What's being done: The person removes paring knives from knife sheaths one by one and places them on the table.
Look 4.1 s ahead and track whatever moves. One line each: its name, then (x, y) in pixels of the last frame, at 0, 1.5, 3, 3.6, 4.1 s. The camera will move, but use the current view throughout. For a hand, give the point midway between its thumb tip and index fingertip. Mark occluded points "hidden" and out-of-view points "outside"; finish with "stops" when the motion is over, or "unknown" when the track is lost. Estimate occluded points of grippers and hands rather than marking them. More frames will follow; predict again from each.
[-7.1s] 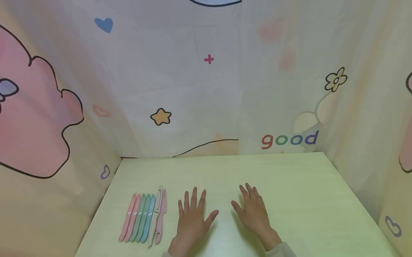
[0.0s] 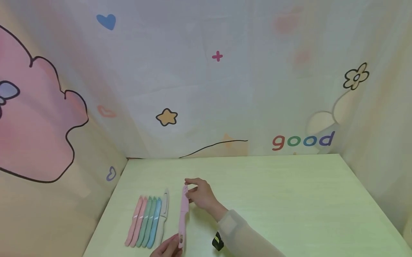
pink paring knife: (182, 221) (213, 224) (233, 225) (238, 226) (242, 226)
pink knife sheath: (185, 200) (214, 203) (233, 204) (239, 204) (243, 205)
left hand: (183, 228) (216, 224) (236, 225) (242, 226) (245, 226)
right hand: (188, 184) (215, 186) (234, 193) (240, 196) (243, 197)

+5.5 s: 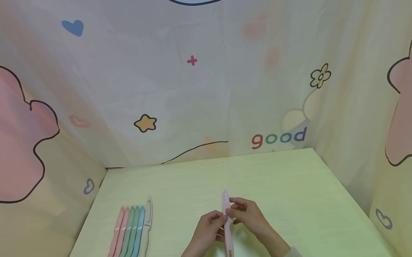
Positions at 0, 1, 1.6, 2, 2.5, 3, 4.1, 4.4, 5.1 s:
right hand: (227, 199) (226, 218) (224, 226) (224, 231) stops

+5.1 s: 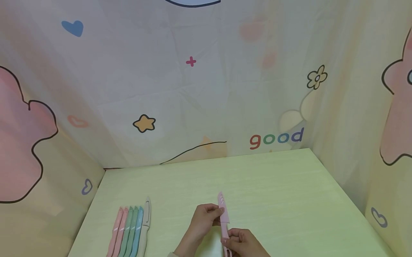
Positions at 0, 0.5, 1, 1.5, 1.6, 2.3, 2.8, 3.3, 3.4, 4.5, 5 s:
pink paring knife: (224, 229) (224, 229) (224, 230) (225, 229) (225, 229) (225, 230) (225, 230) (224, 231) (224, 232) (229, 230) (234, 223)
pink knife sheath: (223, 208) (222, 206) (221, 204) (221, 202) (220, 201) (218, 198) (215, 195) (213, 193) (213, 193) (208, 191) (213, 193)
left hand: (225, 204) (224, 203) (223, 201) (223, 200) (222, 199) (220, 195) (217, 193) (215, 191) (215, 191) (210, 189) (215, 191)
right hand: (221, 232) (221, 235) (222, 238) (223, 239) (223, 239) (224, 241) (223, 242) (223, 244) (223, 244) (228, 244) (233, 235)

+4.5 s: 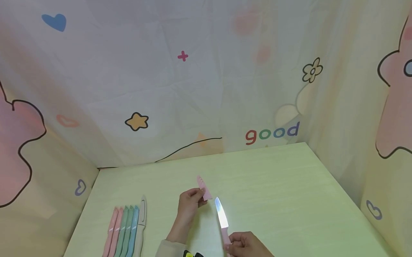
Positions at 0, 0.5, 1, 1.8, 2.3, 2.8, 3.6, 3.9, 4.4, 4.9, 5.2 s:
pink paring knife: (225, 228) (230, 220) (234, 215) (238, 208) (246, 201) (257, 193) (270, 186) (273, 184) (276, 180) (278, 177) (275, 174)
pink knife sheath: (204, 188) (209, 190) (213, 195) (221, 204) (226, 202) (230, 198) (237, 190) (242, 188) (248, 184) (249, 182) (248, 180)
left hand: (206, 186) (211, 188) (215, 193) (222, 202) (227, 200) (230, 197) (237, 188) (242, 186) (246, 184) (247, 182) (246, 179)
right hand: (225, 241) (229, 232) (232, 225) (235, 215) (243, 208) (254, 200) (268, 192) (272, 190) (276, 185) (277, 181) (275, 178)

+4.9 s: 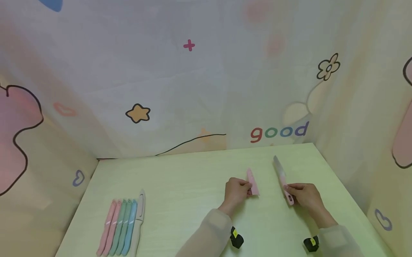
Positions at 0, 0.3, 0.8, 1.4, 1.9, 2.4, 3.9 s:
pink paring knife: (283, 178) (280, 175) (276, 171) (273, 169) stops
pink knife sheath: (252, 183) (251, 180) (251, 172) (250, 169) stops
left hand: (250, 182) (249, 179) (249, 173) (247, 168) (247, 167) (248, 167) (242, 172)
right hand: (281, 183) (279, 179) (277, 175) (274, 172) (273, 171) (273, 171) (267, 172)

